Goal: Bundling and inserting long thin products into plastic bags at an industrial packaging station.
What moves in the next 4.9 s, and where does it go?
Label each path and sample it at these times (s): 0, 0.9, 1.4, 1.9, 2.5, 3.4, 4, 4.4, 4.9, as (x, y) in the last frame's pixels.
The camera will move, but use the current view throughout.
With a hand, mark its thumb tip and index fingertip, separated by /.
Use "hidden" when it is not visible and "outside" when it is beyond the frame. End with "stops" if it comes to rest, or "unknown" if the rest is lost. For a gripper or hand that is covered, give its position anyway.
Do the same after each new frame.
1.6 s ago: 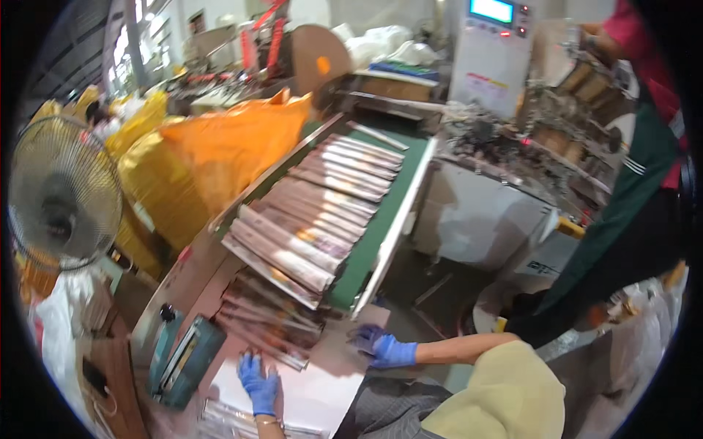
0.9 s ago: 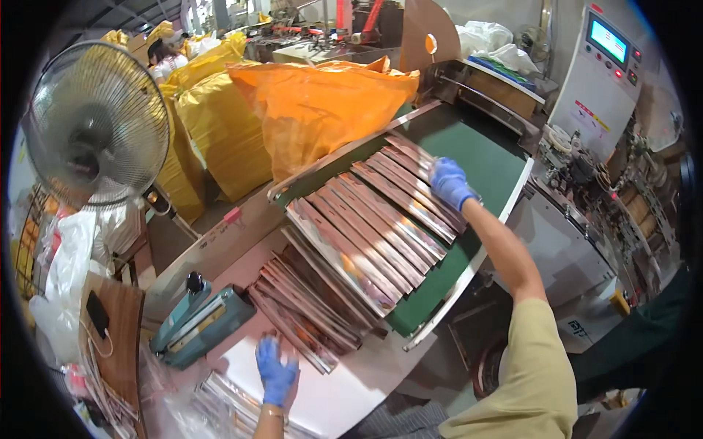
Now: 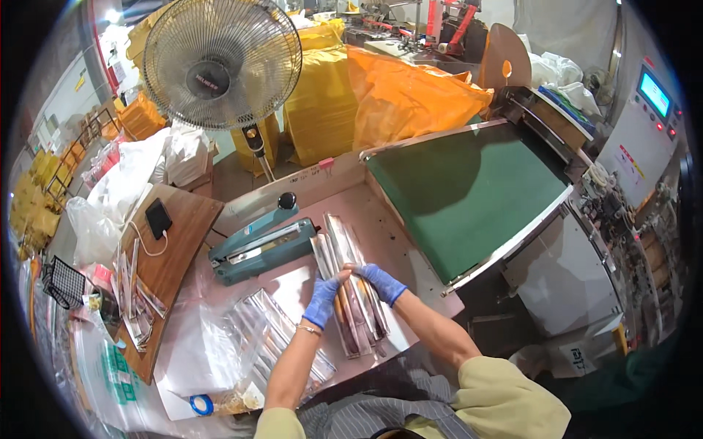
bundle of long thin packets: (350, 290) (367, 367) (333, 388) (338, 381) (369, 350) (327, 279) (327, 287) (355, 294) (295, 313)
small clear plastic bag: (207, 349) (207, 349) (230, 338) (252, 319) (359, 313) (336, 297) (334, 289) (356, 289) (297, 307)
left hand: (349, 272)/(343, 260) (325, 342)/(340, 327) (242, 354)/(237, 346) (265, 373)/(271, 365) (344, 333)/(359, 332) (287, 291)/(282, 288) (318, 287)/(306, 270) (329, 263)/(328, 257) (266, 288)/(267, 288)
right hand: (351, 262)/(344, 265) (321, 326)/(306, 317) (270, 356)/(267, 359) (281, 341)/(273, 301) (368, 312)/(364, 298) (388, 306)/(377, 295) (337, 266)/(323, 255) (284, 191)/(287, 186) (299, 206)/(296, 206)

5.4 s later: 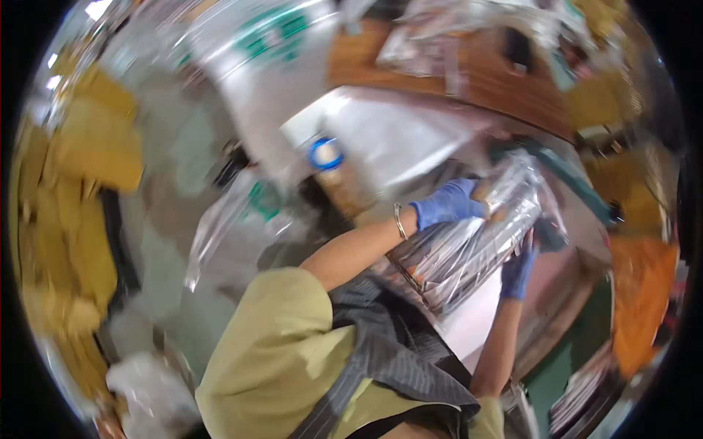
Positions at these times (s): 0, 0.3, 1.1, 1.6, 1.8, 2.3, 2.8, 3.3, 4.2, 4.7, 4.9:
bundle of long thin packets: (483, 236) (422, 275) (398, 237) (251, 151) (205, 171) (262, 149) (187, 204) (443, 278) (442, 293) (259, 157) (217, 157)
small clear plastic bag: (492, 225) (427, 261) (402, 225) (248, 136) (203, 159) (259, 135) (185, 190) (454, 272) (453, 284) (261, 142) (216, 145)
bagged pack of long thin packets: (445, 250) (418, 245) (316, 225) (238, 174) (181, 196) (251, 170) (199, 213) (424, 295) (424, 277) (268, 172) (228, 171)
large clear bag with green print: (242, 225) (242, 225) (243, 204) (206, 212) (205, 247) (203, 212) (207, 254) (241, 224) (254, 186) (230, 194) (237, 219)
left hand: (492, 218)/(485, 198) (408, 270)/(396, 234) (258, 170)/(271, 156) (160, 175)/(164, 159) (174, 190)/(167, 164) (164, 150)/(157, 135) (158, 155)/(154, 141) (258, 230)/(231, 223) (282, 177)/(280, 156) (212, 164)/(204, 137) (213, 124)/(201, 114)
right hand: (532, 234)/(534, 226) (457, 273)/(457, 259) (454, 251)/(442, 225) (257, 131)/(266, 117) (209, 125)/(216, 112) (259, 140)/(272, 117) (200, 227)/(202, 193) (482, 297)/(476, 280) (474, 326)/(472, 311) (265, 173)/(275, 147) (226, 166)/(232, 137)

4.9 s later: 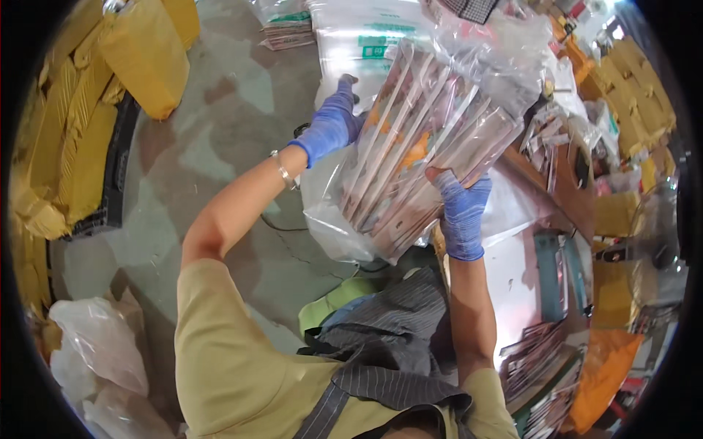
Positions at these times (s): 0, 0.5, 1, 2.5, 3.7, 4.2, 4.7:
bundle of long thin packets: (423, 154) (381, 137) (401, 162) hidden hidden hidden hidden
small clear plastic bag: (431, 143) (386, 126) (408, 148) hidden hidden hidden hidden
bagged pack of long thin packets: (439, 176) (392, 158) (413, 181) hidden hidden hidden hidden
large clear bag with green print: (333, 209) (344, 197) (343, 214) (403, 269) (389, 187) stops
bundle of long thin packets: (542, 379) (542, 379) (542, 379) hidden (546, 359) (541, 344) (521, 390)
left hand: (370, 106)/(354, 87) (338, 69)/(347, 75) (344, 101)/(356, 98) (384, 210)/(394, 188) (517, 336)/(527, 318) (544, 344)/(538, 312) (478, 372)/(483, 352)
right hand: (437, 169)/(450, 147) (351, 190)/(365, 173) (388, 230)/(409, 193) (415, 278)/(413, 245) (556, 381)/(563, 388) (545, 351)/(534, 361) (481, 379)/(477, 370)

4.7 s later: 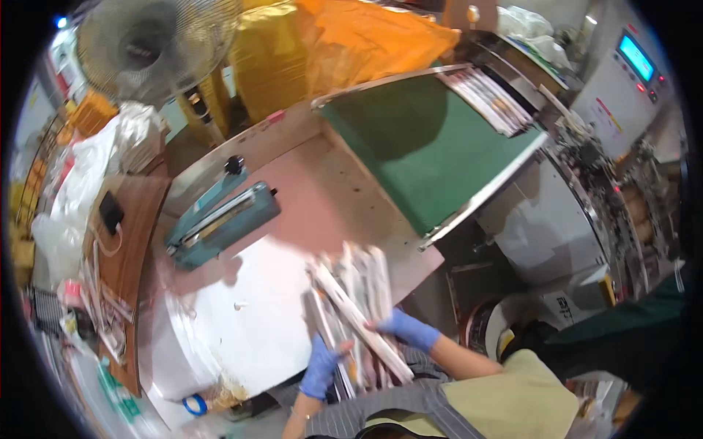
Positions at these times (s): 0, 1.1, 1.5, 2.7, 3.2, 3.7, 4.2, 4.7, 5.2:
bundle of long thin packets: (354, 318) (193, 383) (270, 418) (268, 424) (284, 424) (339, 370) (340, 374) (321, 382) (174, 392)
small clear plastic bag: hidden (168, 361) (168, 361) (193, 353) (207, 373) (282, 272) (308, 294) (282, 324) (216, 358)
left hand: (352, 334)/(333, 308) (309, 340)/(265, 264) (280, 347)/(295, 337) (231, 366)/(212, 354) (259, 391)/(246, 373) (317, 333)/(327, 327) (308, 387)/(299, 373) (308, 375)/(320, 368) (170, 311)/(163, 307)
right hand: (363, 320)/(358, 306) (301, 346)/(265, 289) (272, 337)/(259, 335) (250, 352)/(253, 356) (243, 356)/(225, 318) (359, 300)/(351, 279) (353, 313)/(346, 295) (333, 359)/(328, 330) (276, 281)/(270, 278)

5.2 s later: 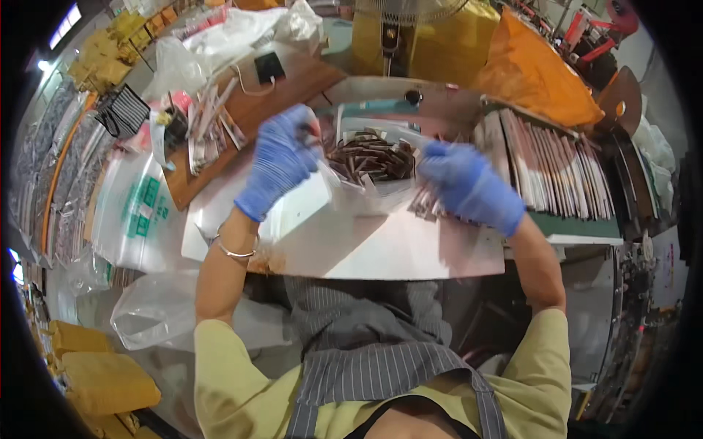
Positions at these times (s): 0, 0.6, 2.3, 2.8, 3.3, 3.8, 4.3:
bundle of long thin packets: (371, 159) (372, 152) (320, 222) (327, 201) stops
small clear plastic bag: (371, 184) (369, 167) (322, 216) (328, 193) stops
bundle of long thin packets: (544, 167) (544, 167) (503, 175) (497, 168) (495, 165) (435, 173) (431, 184)
left hand: (318, 144)/(317, 136) (356, 116)/(354, 111) (316, 205)/(302, 180) (396, 187)/(391, 170) (400, 178)/(396, 165) (440, 152)/(425, 146) (444, 158)/(442, 150)
right hand: (430, 176)/(427, 171) (401, 128)/(405, 104) (539, 139)/(558, 141) (547, 151)/(550, 154) (539, 143)/(543, 143) (452, 142)/(472, 146) (441, 151)/(450, 140)

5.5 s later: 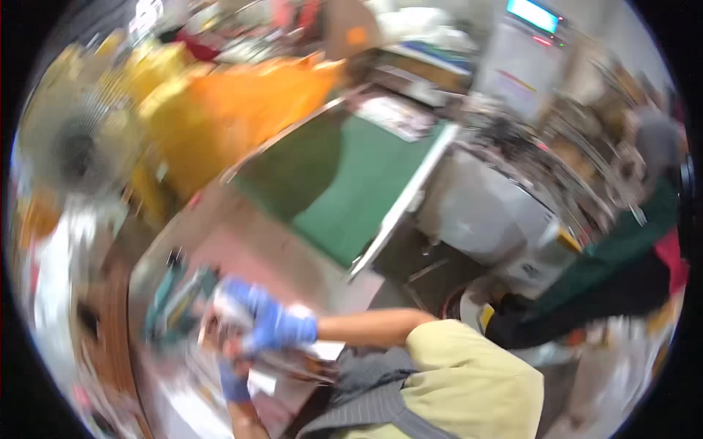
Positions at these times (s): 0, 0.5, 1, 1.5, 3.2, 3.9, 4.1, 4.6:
bundle of long thin packets: (258, 346) (289, 406) (294, 409) (290, 410) (314, 377) (204, 342) (232, 354) (252, 368)
small clear plastic bag: hidden (178, 431) (179, 422) (175, 425) (228, 320) (224, 352) (240, 359) (258, 367)
left hand: (255, 332)/(241, 303) (223, 434)/(217, 435) (211, 404)/(213, 407) (203, 426)/(208, 425) (274, 343)/(280, 333) (185, 369)/(172, 359) (168, 378)/(162, 364) (191, 362)/(196, 347)
right hand: (235, 353)/(216, 312) (234, 384)/(235, 387) (228, 395)/(229, 391) (225, 399)/(230, 398) (265, 330)/(266, 319) (260, 338)/(254, 331) (249, 299)/(240, 294) (334, 191)/(340, 185)

